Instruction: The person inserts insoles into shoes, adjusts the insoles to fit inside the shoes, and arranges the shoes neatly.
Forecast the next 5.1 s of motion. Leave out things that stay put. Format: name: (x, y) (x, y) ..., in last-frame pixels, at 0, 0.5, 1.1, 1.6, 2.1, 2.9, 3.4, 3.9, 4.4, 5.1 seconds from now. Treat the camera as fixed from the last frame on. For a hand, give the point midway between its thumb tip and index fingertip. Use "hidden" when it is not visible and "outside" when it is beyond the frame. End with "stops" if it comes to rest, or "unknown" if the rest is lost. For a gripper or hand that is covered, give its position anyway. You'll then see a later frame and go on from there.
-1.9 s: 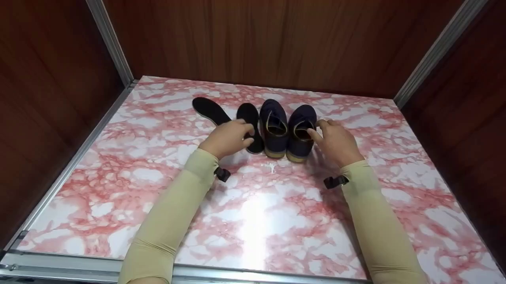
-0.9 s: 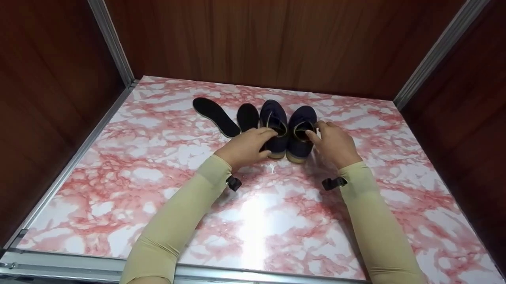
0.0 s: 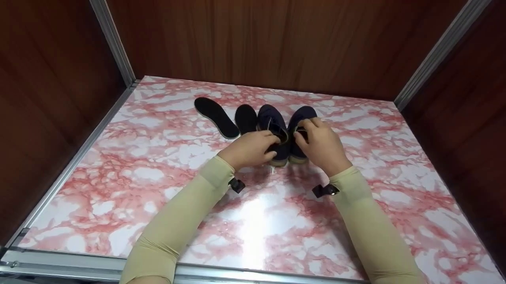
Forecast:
navy lace-up shoe: (273, 133) (272, 133) (271, 135) (273, 139) (273, 144) (267, 149) (266, 151) (265, 154) stops
navy lace-up shoe: (300, 133) (303, 125) stops
left hand: (283, 146) (282, 147) (282, 153) (279, 145) (277, 140) (274, 142) (273, 146) (270, 146) (267, 147) (262, 154)
right hand: (301, 127) (287, 140) (287, 147) (285, 152) (284, 156) (291, 163) (288, 154) (293, 150) (291, 149) (289, 156)

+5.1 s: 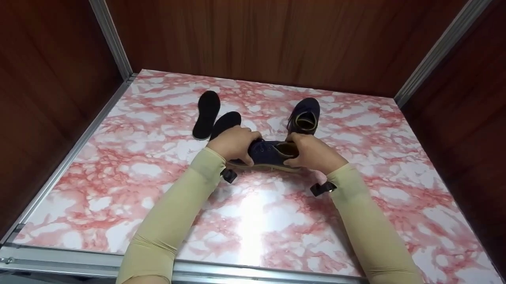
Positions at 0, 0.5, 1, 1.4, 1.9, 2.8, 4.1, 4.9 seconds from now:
left hand: (261, 150) (261, 152) (261, 153) (260, 154) (261, 154) (262, 154) (233, 128) (213, 125)

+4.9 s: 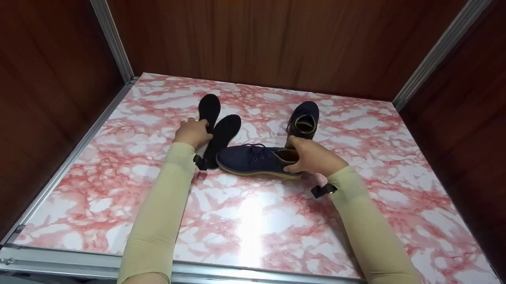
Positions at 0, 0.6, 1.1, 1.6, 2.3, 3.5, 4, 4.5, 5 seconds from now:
black insole: (208, 113) (205, 115) (203, 117) (198, 119) (198, 119) (199, 120) (200, 120) stops
left hand: (214, 127) (206, 132) (200, 134) (199, 131) (199, 129) (200, 135) (203, 132) stops

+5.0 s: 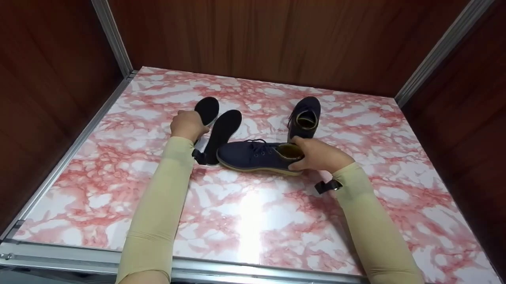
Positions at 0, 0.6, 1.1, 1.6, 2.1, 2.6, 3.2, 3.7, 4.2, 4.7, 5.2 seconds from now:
black insole: (204, 114) (206, 112) (210, 110) (215, 109) (216, 108) (218, 107) (221, 109) (223, 109) (227, 109) (231, 109) (235, 109)
left hand: (206, 125) (207, 123) (210, 121) (216, 120) (218, 117) (220, 116) (221, 116) (222, 117) (226, 117) (230, 117) (233, 116)

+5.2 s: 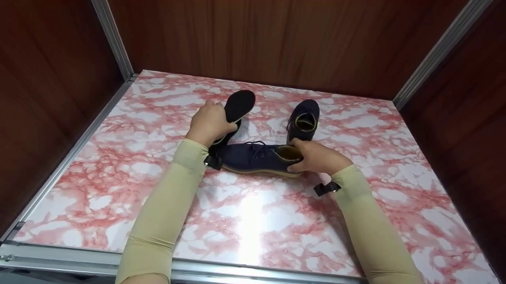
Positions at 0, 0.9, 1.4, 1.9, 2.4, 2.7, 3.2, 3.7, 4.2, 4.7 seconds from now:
black insole: (235, 111) (239, 111) (244, 113) (249, 114) (253, 116) (257, 119) (264, 125) (269, 129) (274, 130) (276, 129)
left hand: (233, 119) (237, 121) (241, 122) (245, 123) (251, 124) (254, 126) (260, 130) (264, 134) (269, 135) (272, 135)
right hand: (293, 158) (293, 158) (293, 158) (294, 158) (293, 158) (293, 158) (293, 158) (293, 159) (292, 158) (285, 148)

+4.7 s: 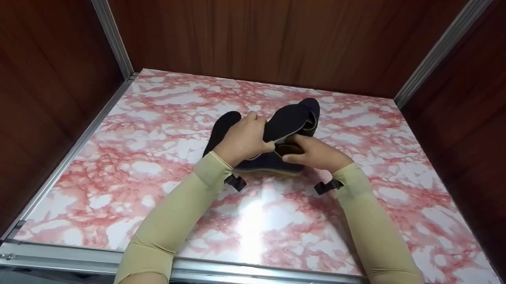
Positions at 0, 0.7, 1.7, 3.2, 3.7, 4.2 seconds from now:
black insole: (277, 128) (282, 124) (290, 129) (286, 132) (284, 132) (288, 133)
left hand: (272, 133) (279, 131) (283, 128) (275, 126) (277, 125) (282, 132)
right hand: (285, 147) (288, 126) (300, 120) (293, 129) stops

